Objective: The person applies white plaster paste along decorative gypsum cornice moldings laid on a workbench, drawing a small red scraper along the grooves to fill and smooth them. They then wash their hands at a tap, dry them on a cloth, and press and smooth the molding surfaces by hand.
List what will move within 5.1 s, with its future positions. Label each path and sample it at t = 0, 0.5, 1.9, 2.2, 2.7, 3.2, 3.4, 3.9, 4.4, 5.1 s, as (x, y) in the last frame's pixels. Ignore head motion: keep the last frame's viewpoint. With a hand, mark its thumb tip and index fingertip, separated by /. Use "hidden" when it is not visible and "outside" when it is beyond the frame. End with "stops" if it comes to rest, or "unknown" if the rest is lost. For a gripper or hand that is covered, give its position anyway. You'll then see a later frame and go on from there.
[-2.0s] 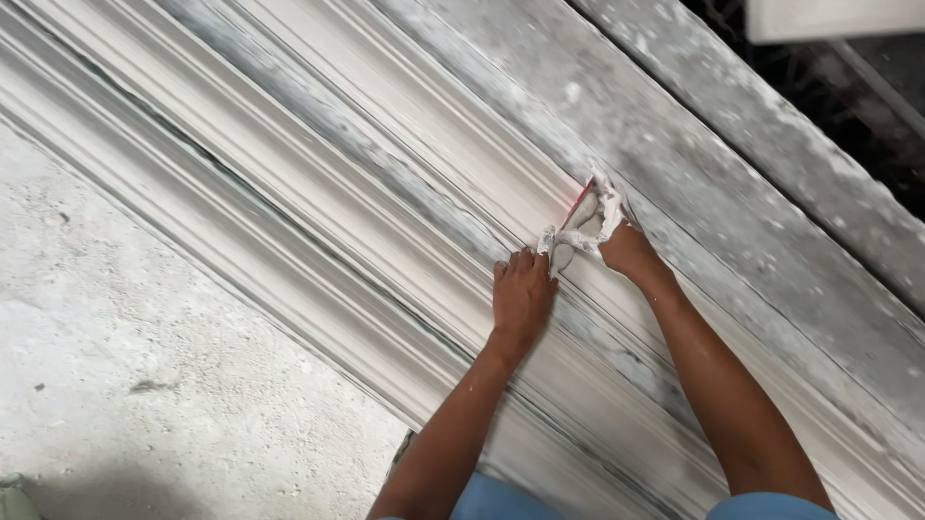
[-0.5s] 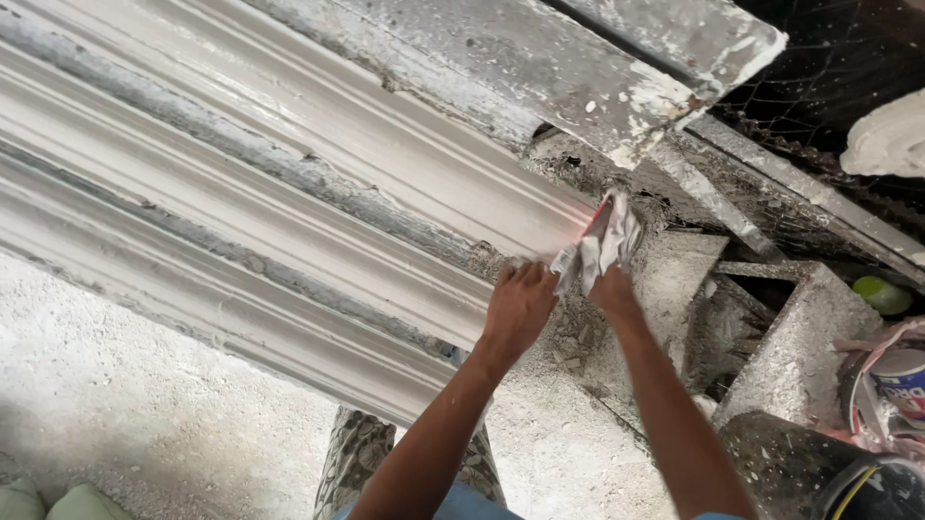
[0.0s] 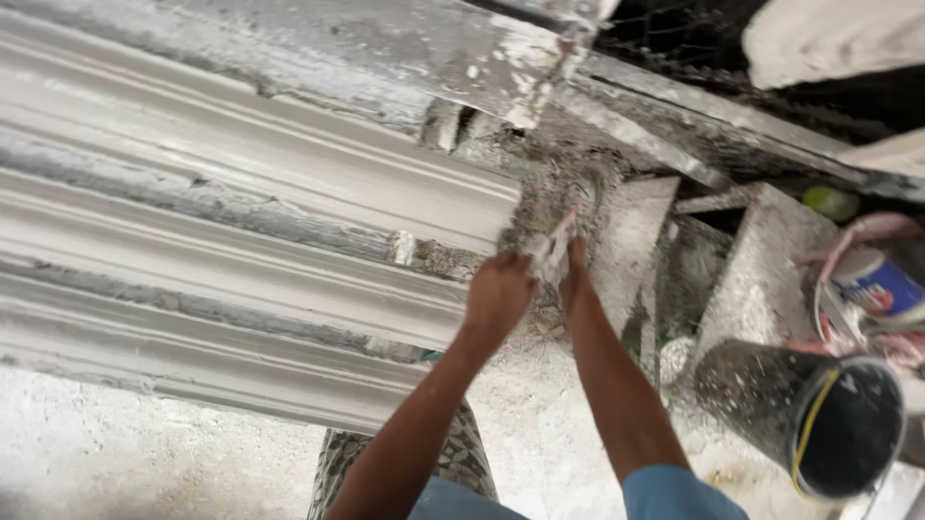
small red scraper: (556, 240) (516, 216) (726, 311) (697, 292) (647, 220) (643, 262) (629, 266) (584, 268) (574, 337) (680, 499)
left hand: (539, 276)/(529, 259) (488, 278)/(478, 262) (677, 360)/(697, 347) (649, 340)/(658, 326) (617, 267)/(595, 234) (626, 329)/(614, 269) (608, 309)/(593, 279) (565, 336)/(523, 312) (559, 399)/(530, 366) outside/(639, 510)
right hand: (592, 197)/(551, 188) (725, 128)/(677, 104) (782, 278)/(768, 243) (694, 238)/(697, 215) (648, 296)/(626, 269) (638, 300)/(643, 302) (630, 278)/(625, 278) (658, 191)/(659, 180) (667, 295)/(662, 286) outside

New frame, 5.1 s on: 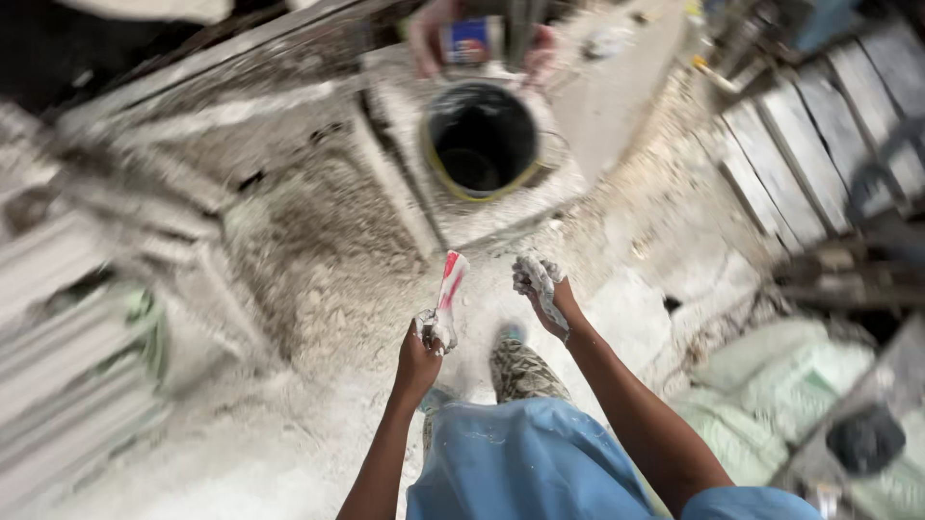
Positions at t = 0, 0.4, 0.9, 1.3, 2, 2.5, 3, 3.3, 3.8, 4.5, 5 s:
small red scraper: (449, 286) (602, 276) (731, 234) (830, 125) (836, 74) (915, 136) (916, 122) (888, 114) (755, 138) (674, 147) (678, 148)
left hand: (437, 338)/(434, 320) (591, 310)/(592, 295) (728, 259)/(727, 243) (827, 149)/(822, 129) (894, 75)/(876, 67) outside outside outside (797, 123)/(779, 140) (682, 142)/(670, 153) (680, 112)/(669, 120)
right hand: (530, 263)/(523, 262) (722, 303)/(711, 308) (887, 281)/(877, 277) outside outside outside (911, 14)/(904, 22) (885, 8)/(867, 21) (771, 58)/(757, 68) (679, 109)/(667, 111) (670, 77)/(663, 88)

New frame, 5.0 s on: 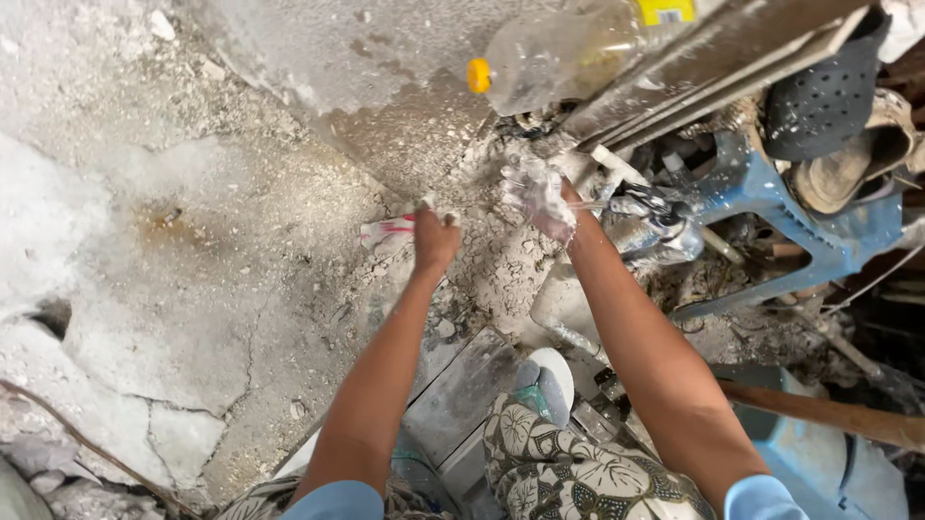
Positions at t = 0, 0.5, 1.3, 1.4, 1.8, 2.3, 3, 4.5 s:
left hand: (456, 196)/(439, 184) (539, 189)/(548, 187) (529, 177)/(529, 165) (532, 187)/(531, 174) (548, 175)/(545, 178) (562, 165)/(552, 173) (535, 213)/(516, 187) (514, 192)/(511, 173)
right hand: (528, 144)/(505, 147) (535, 167)/(518, 172) (503, 166)/(495, 171) (508, 156)/(499, 161) (498, 177)/(488, 183) (517, 189)/(506, 189) (501, 139)/(492, 157) (502, 129)/(490, 159)

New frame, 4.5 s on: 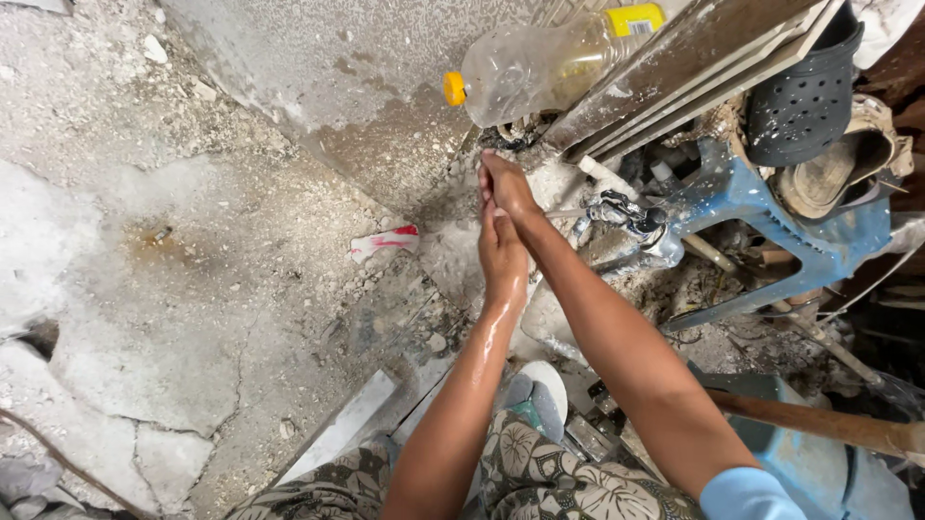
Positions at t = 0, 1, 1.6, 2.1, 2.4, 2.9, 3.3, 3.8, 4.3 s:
small red scraper: (384, 243) (384, 243) (384, 243) (384, 243) (384, 243) (384, 243) (384, 243) (397, 248) (447, 222)
left hand: (499, 202)/(497, 183) (528, 178)/(526, 192) (522, 190)/(524, 198) (568, 242)/(531, 201) (511, 178)/(486, 167) (515, 173)/(521, 182) (439, 200)/(442, 198) (389, 238)/(392, 222) (451, 226)/(447, 205)
right hand: (487, 141)/(477, 170) (538, 205)/(517, 183) (500, 254)/(501, 201) (515, 242)/(492, 193) (480, 255)/(480, 209) (497, 236)/(510, 213) (497, 208)/(487, 213) (494, 231)/(485, 224) (478, 276)/(472, 286)

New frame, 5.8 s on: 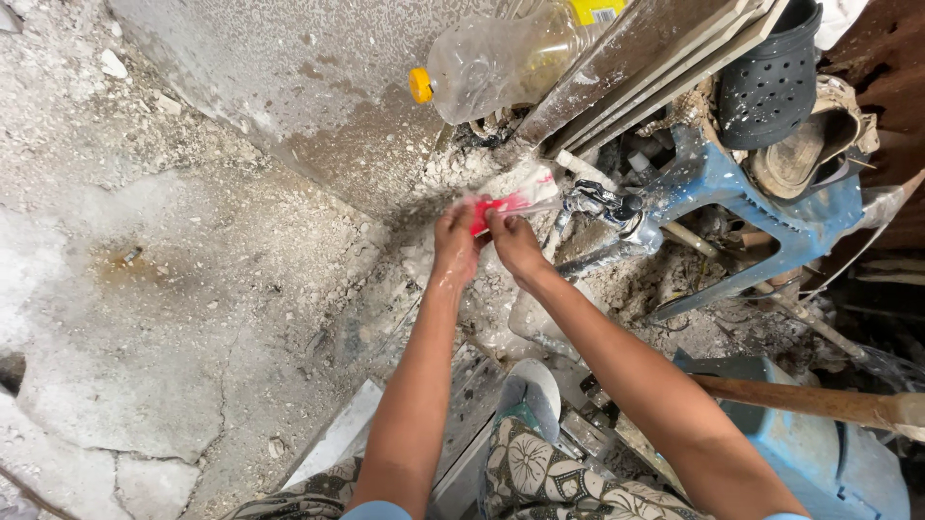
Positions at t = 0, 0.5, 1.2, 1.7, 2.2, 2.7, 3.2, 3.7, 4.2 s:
small red scraper: (509, 201) (482, 202) (497, 253) (496, 250) (490, 251) (490, 225) (519, 272) (514, 277) (497, 199)
left hand: (462, 186)/(478, 186) (473, 203)/(484, 201) (476, 193)/(493, 193) (492, 197)/(500, 197) (484, 186)/(494, 194) (474, 182)/(491, 177) (509, 202)/(511, 200) (512, 203)/(485, 185) (508, 203)/(483, 173)
right hand: (485, 211)/(475, 230) (485, 223)/(489, 221) (498, 252)/(496, 233) (498, 251)/(496, 234) (492, 262)/(492, 251) (492, 232)/(508, 201) (496, 203)/(474, 199) (507, 199)/(483, 192) (507, 180)/(489, 188)

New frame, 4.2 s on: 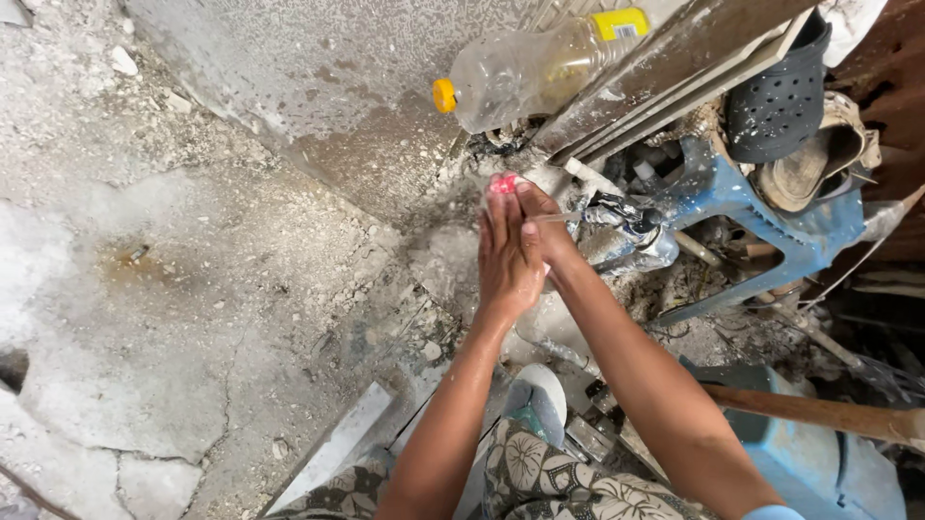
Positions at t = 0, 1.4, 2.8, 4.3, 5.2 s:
small red scraper: (509, 205) (541, 171) (535, 205) (533, 209) (497, 255)
left hand: (521, 210)/(495, 179) (550, 188)/(528, 129) (492, 196)/(500, 198) (530, 180)/(515, 155) (581, 260)/(572, 251)
right hand: (517, 186)/(499, 194) (563, 218)/(539, 194) (511, 210)/(505, 215) (532, 200)/(512, 192) (505, 230)/(485, 249)

